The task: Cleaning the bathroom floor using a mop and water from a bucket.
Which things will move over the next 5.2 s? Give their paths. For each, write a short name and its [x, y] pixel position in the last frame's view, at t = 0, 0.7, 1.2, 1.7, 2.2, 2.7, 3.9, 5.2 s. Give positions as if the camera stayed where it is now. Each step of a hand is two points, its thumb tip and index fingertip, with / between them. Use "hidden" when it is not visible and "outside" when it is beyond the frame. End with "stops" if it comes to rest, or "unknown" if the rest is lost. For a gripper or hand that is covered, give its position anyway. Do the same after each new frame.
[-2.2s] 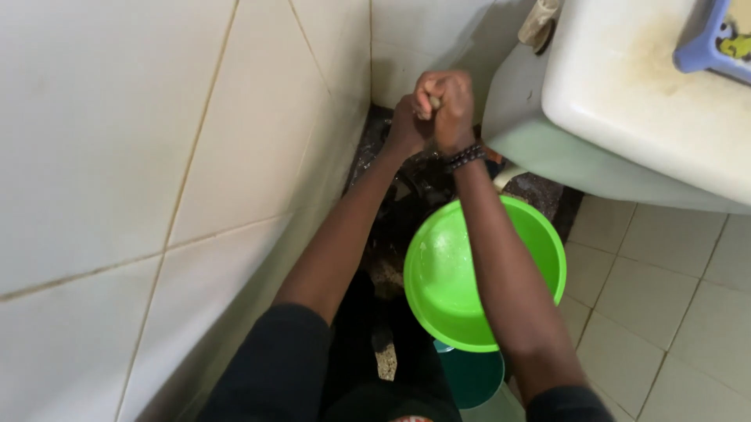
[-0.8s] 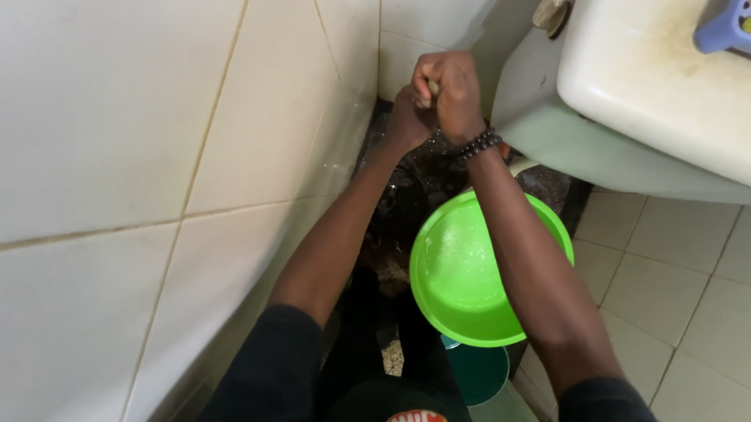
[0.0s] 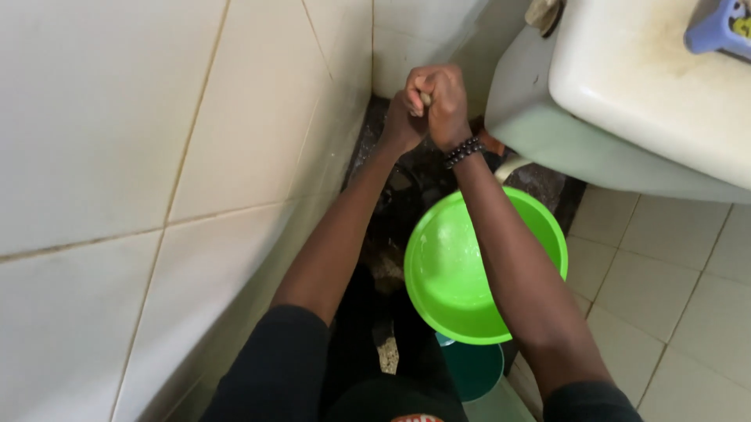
wooden-handled mop: [425, 100] [430, 94] [430, 82] [431, 83] [435, 87] [400, 107] [431, 106] [428, 104]
left hand: [435, 104]/[425, 107] [437, 108]/[429, 110] [439, 99]/[428, 101] [439, 103]/[435, 97] [437, 99]/[434, 94] [420, 108]/[414, 102] [436, 117]/[430, 105] [434, 115]/[425, 109]
right hand: [425, 78]/[421, 108] [429, 69]/[423, 102] [431, 55]/[426, 88] [431, 57]/[427, 89] [442, 52]/[434, 93] [403, 75]/[398, 111] [429, 80]/[428, 111] [427, 83]/[423, 110]

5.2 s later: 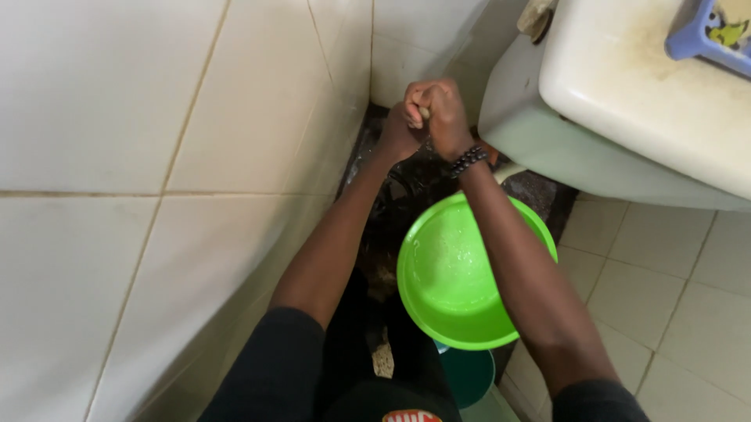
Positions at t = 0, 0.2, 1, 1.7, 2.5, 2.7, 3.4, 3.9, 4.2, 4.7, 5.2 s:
wooden-handled mop: [424, 113] [421, 106] [427, 115] [424, 93] [419, 110] [417, 111] [412, 39] [392, 66] [393, 101] [476, 111] [480, 106]
left hand: [430, 123]/[421, 117] [428, 119]/[421, 114] [431, 119]/[420, 115] [429, 118]/[419, 116] [428, 113]/[419, 106] [425, 120]/[422, 111] [419, 74]/[420, 74] [407, 89]/[404, 84] [409, 115]/[403, 109] [472, 128]/[464, 118] [472, 123]/[468, 114]
right hand: [422, 93]/[419, 119] [421, 85]/[416, 111] [424, 91]/[422, 118] [424, 70]/[419, 100] [415, 86]/[416, 115] [412, 86]/[414, 114] outside/[414, 34] [391, 24]/[390, 64] [391, 77]/[395, 104] [479, 97]/[467, 125] [482, 86]/[476, 119]

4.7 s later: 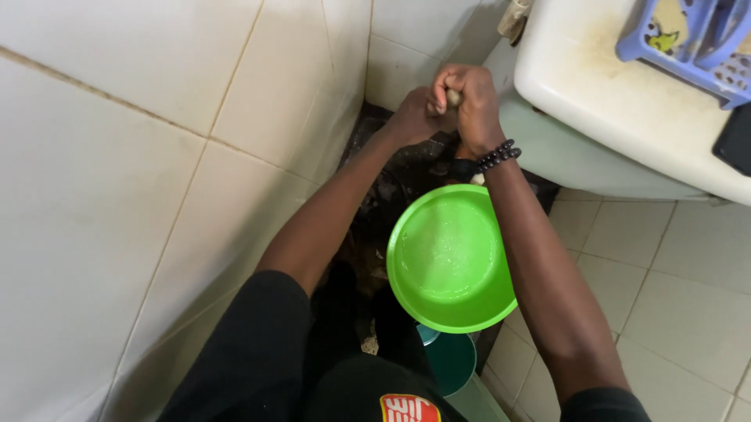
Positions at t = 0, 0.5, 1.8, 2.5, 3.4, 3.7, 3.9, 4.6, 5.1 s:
wooden-handled mop: [453, 97] [456, 92] [401, 194] [401, 199] [386, 214] [403, 209] [403, 197] [391, 207] [405, 207]
left hand: [452, 119]/[445, 109] [452, 113]/[448, 105] [422, 237]/[413, 229] [428, 237]/[417, 236] [394, 276]/[394, 277] [414, 275]/[410, 269] [419, 252]/[412, 244] [400, 274]/[401, 273] [424, 270]/[420, 265]
right hand: [452, 77]/[442, 104] [454, 66]/[450, 97] [410, 239]/[416, 258] [419, 246]/[431, 225] [406, 299]/[403, 284] [422, 279]/[415, 265] [424, 248]/[414, 240] [414, 279]/[411, 266] [438, 273]/[428, 259]

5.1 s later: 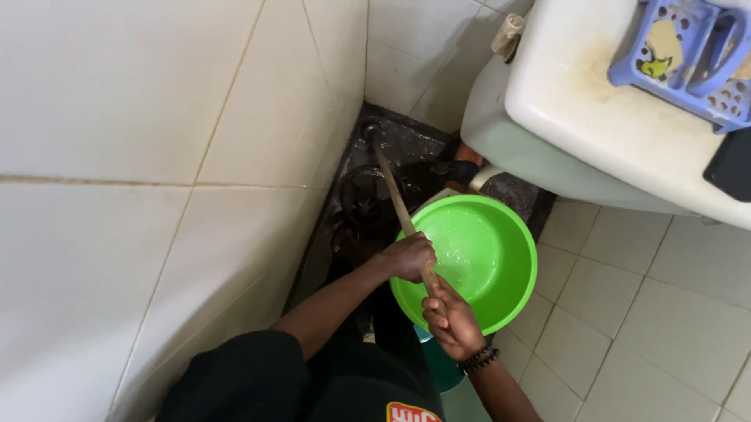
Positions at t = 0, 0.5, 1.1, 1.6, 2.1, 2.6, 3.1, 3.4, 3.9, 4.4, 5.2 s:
wooden-handled mop: [402, 213] [391, 215] [405, 217] [383, 216] [399, 210] [390, 188] [390, 133] [388, 105] [409, 133] [425, 182] [416, 167]
left hand: [422, 275]/[418, 270] [404, 269]/[399, 267] [423, 273]/[416, 269] [386, 275]/[388, 272] [425, 279]/[416, 270] [423, 236]/[410, 226] [427, 174]/[409, 171] [429, 141]/[429, 132] [449, 166]/[444, 162] [424, 184]/[422, 178] [435, 168]/[436, 174]
right hand: [436, 284]/[426, 267] [415, 282]/[408, 266] [432, 282]/[422, 266] [402, 283]/[384, 303] [431, 285]/[420, 268] [407, 241]/[406, 220] [409, 159]/[403, 169] [421, 104]/[420, 121] [456, 145]/[450, 165] [430, 200]/[439, 193] [432, 203]/[433, 193]

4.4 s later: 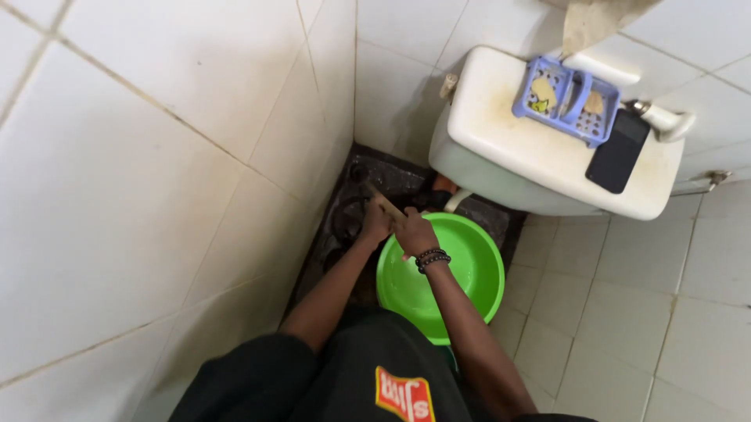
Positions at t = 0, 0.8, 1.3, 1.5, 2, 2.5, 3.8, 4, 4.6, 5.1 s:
wooden-handled mop: [391, 209] [382, 195] [384, 189] [385, 190] [376, 169] [380, 175] [392, 198] [392, 197] [386, 187] [386, 173]
left hand: [391, 212]/[390, 206] [401, 199]/[402, 204] [404, 190]/[411, 195] [407, 190]/[411, 195] [402, 174]/[401, 178] [400, 170]/[403, 179] [410, 198]/[414, 203] [411, 196]/[417, 200] [410, 186]/[414, 190] [409, 170]/[411, 177]
right hand: [393, 221]/[402, 217] [391, 220]/[393, 213] [392, 206]/[397, 202] [393, 209]/[398, 204] [381, 179]/[387, 179] [383, 183]/[389, 187] [405, 214]/[405, 214] [405, 214]/[407, 213] [397, 203]/[402, 200] [398, 177]/[399, 176]

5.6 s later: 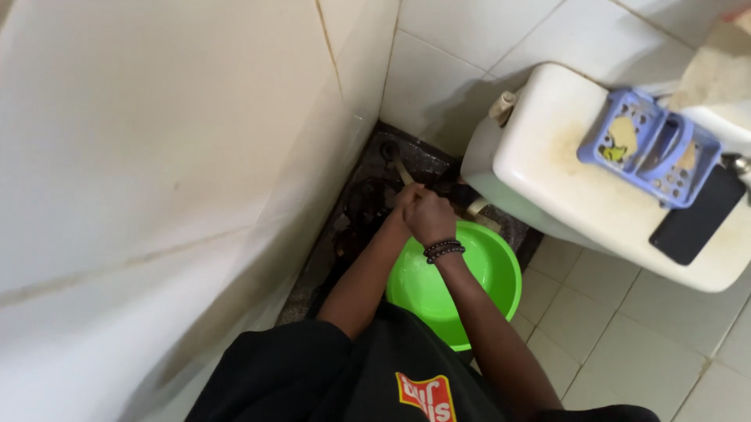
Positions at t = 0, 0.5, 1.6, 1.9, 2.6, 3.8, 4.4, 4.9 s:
wooden-handled mop: [407, 178] [402, 206] [406, 188] [403, 170] [407, 147] [410, 220] [411, 213] [413, 187]
left hand: [422, 182]/[419, 195] [417, 208]/[416, 216] [421, 188]/[428, 190] [426, 165]/[428, 168] [438, 140]/[439, 145] [418, 216]/[419, 227] [422, 209]/[430, 211] [427, 185]/[431, 190]
right hand: [410, 200]/[412, 197] [405, 238]/[414, 236] [416, 216]/[419, 214] [415, 187]/[419, 182] [426, 148]/[440, 147] [406, 262]/[418, 264] [417, 249]/[424, 246] [420, 211]/[424, 209]

